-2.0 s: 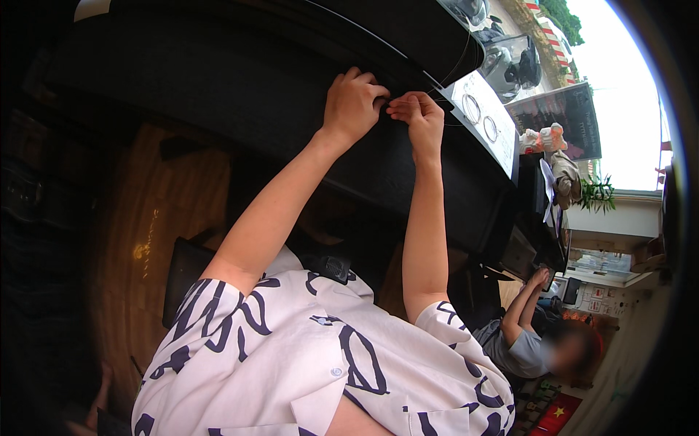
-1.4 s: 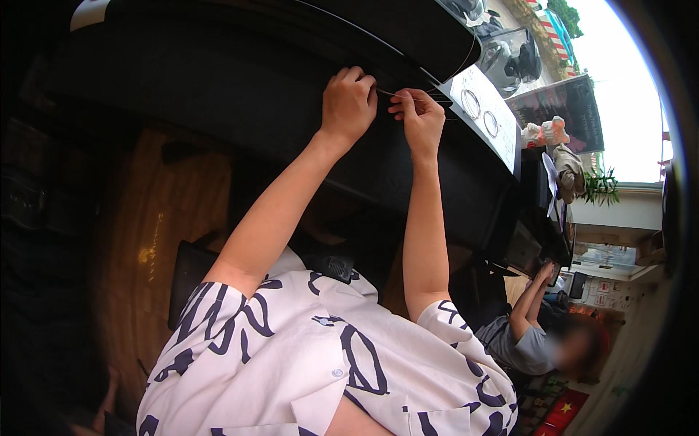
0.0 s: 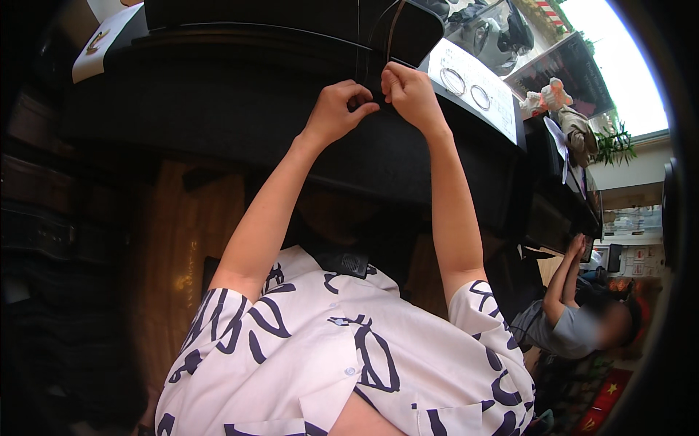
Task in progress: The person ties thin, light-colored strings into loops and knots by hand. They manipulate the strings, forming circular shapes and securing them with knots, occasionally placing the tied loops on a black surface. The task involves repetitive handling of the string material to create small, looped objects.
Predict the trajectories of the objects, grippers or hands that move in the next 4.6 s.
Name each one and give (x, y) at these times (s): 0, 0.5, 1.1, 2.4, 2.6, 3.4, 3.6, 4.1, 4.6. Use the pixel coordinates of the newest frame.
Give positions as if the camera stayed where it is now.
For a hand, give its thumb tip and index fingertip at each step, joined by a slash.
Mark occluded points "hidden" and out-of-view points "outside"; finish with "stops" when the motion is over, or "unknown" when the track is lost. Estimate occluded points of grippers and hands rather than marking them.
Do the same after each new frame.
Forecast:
copper-colored guitar string: (392, 31) (485, 83) (550, 198) (483, 228) (479, 237) (467, 257) (464, 254) (404, 179) (409, 144)
thin silver guitar string: (357, 60) (333, 56) (326, 61) (371, 107) (391, 123) outside outside (338, 7) (338, 33)
left hand: (373, 101)/(370, 98) (351, 78)/(351, 79) (340, 78)/(333, 84) (339, 94)/(324, 97) (343, 76)/(320, 79) unknown
right hand: (385, 74)/(386, 82) (489, 89)/(477, 105) (564, 279)/(545, 285) (525, 271)/(517, 289) (515, 272)/(509, 290) (501, 274)/(497, 292) (496, 269)/(492, 287) (453, 209)/(441, 225) (459, 165)/(446, 176)

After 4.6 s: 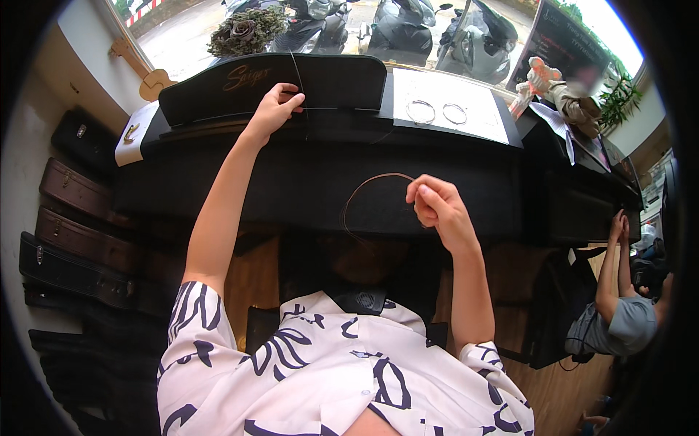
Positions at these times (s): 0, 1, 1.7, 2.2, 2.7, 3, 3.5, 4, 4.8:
copper-colored guitar string: (367, 181) (327, 121) (394, 99) (392, 68) (419, 156) (414, 259) (364, 299) (361, 274) (359, 270)
thin silver guitar string: (304, 104) (341, 109) (341, 109) (341, 109) (341, 109) hidden hidden hidden hidden
left hand: (301, 95)/(297, 91) (369, 49)/(366, 54) (378, 99)/(380, 98) (385, 61)/(381, 64) (432, 148)/(416, 146) (413, 273)/(410, 275) (362, 298)/(360, 297) (357, 274)/(353, 282) (336, 286)/(335, 284)
right hand: (421, 186)/(411, 200) (394, 43)/(397, 69) (388, 79)/(391, 101) (401, 70)/(408, 103) (437, 161)/(427, 198) (436, 259)/(410, 276) (369, 297)/(372, 315) (371, 264)/(381, 281) (376, 271)/(369, 281)

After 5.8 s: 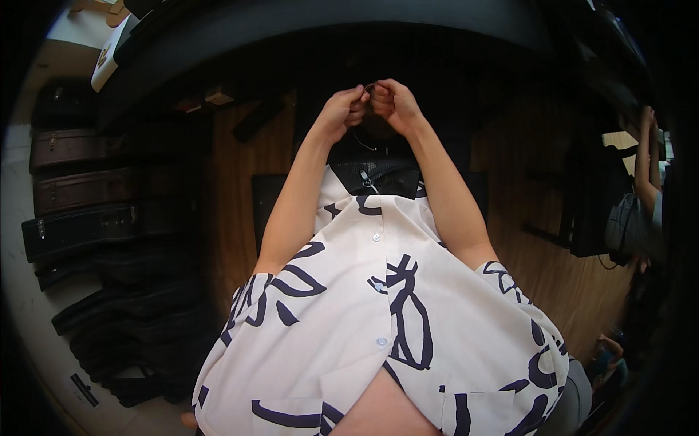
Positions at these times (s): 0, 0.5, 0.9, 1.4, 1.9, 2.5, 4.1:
copper-colored guitar string: (369, 90) (374, 110) (374, 107) (371, 105) (371, 112) (366, 115) (371, 104)
left hand: (361, 87)/(363, 103) (359, 110)/(372, 115) (362, 117)/(372, 120) (347, 106)/(349, 102) (341, 102)/(341, 96) (342, 104)/(343, 96) (369, 119)/(366, 117)
right hand: (378, 82)/(391, 96) (386, 100)/(394, 111) (394, 98)/(394, 107) (387, 100)/(379, 102) (384, 101)/(394, 111) (381, 101)/(393, 113) (389, 94)/(393, 107)

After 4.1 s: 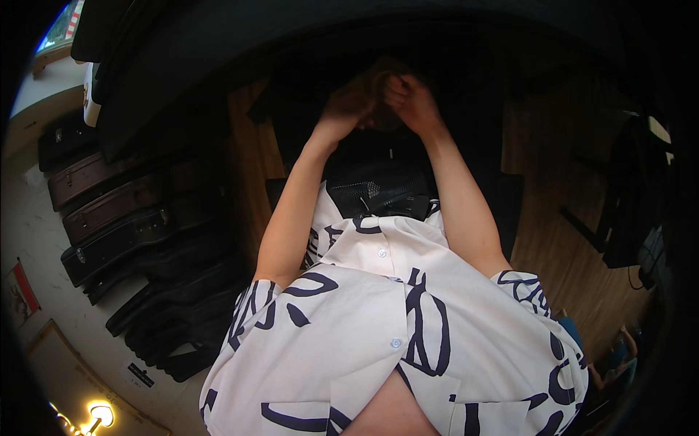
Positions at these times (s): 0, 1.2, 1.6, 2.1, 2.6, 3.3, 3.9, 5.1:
copper-colored guitar string: (377, 87) (364, 79) (361, 90) (363, 89) (369, 90) (365, 88) (362, 89) (372, 95)
left hand: (376, 108)/(374, 102) (351, 88)/(354, 84) (346, 88)/(351, 87) (345, 88)/(350, 86) (356, 88)/(359, 88) (356, 90)/(358, 89) (348, 86)/(352, 85) (364, 97)/(369, 91)
right hand: (398, 73)/(404, 90) (380, 84)/(370, 86) (370, 100)/(363, 95) (384, 76)/(367, 90) (390, 69)/(375, 87) (389, 88)/(372, 90) (380, 85)/(367, 86) (381, 88)/(374, 87)

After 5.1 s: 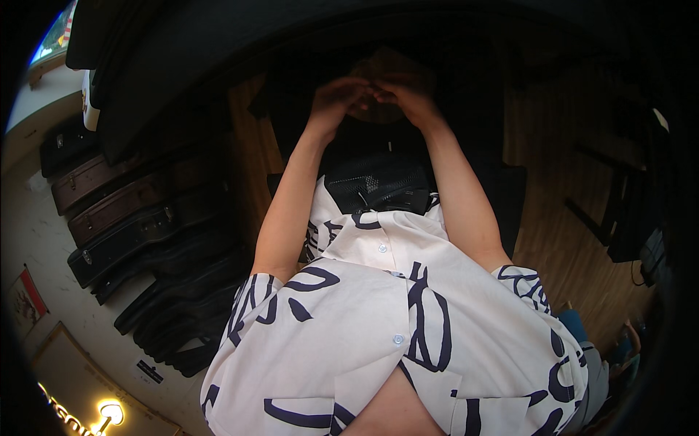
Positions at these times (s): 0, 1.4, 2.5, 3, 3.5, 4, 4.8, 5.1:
copper-colored guitar string: (369, 87) (365, 90) (370, 85) (374, 73) (375, 76) (372, 82) (364, 78) (365, 76)
left hand: (361, 90)/(366, 83) (363, 93)/(365, 91) (356, 89)/(358, 86) (372, 80)/(378, 79) (364, 75)/(367, 73) (361, 82)/(368, 85) (348, 69)/(351, 77) (349, 69)/(357, 80)
right hand: (379, 80)/(371, 79) (367, 97)/(364, 85) (375, 83)/(378, 72) (390, 64)/(377, 66) (392, 61)/(389, 75) (382, 70)/(376, 80) (378, 70)/(371, 68) (379, 71)/(373, 65)

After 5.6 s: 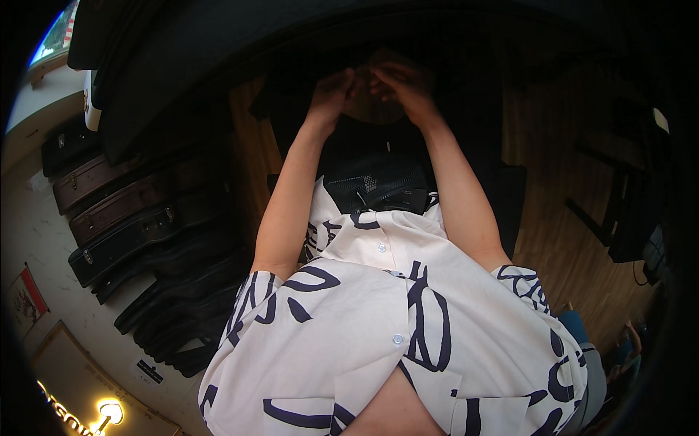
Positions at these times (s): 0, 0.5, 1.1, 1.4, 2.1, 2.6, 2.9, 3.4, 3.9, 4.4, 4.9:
copper-colored guitar string: (364, 76) (377, 82) (377, 78) (380, 78) (377, 80) stops
left hand: (350, 73)/(359, 81) (365, 77)/(372, 77) (353, 81)/(359, 76) (365, 86)/(375, 79) (373, 76)/(379, 69) (358, 80)/(363, 73) (363, 87)/(367, 77) (373, 85)/(375, 76) (351, 79)/(356, 73) (370, 86)/(371, 68) (361, 77)/(366, 72)
right hand: (378, 71)/(372, 70) (395, 62)/(385, 65) (395, 61)/(393, 71) (391, 63)/(387, 70) (385, 69)/(377, 72) (386, 66)/(381, 70) (387, 67)/(381, 71) (385, 68)/(378, 69) (386, 65)/(381, 77) (384, 67)/(378, 73) (384, 71)/(377, 72)

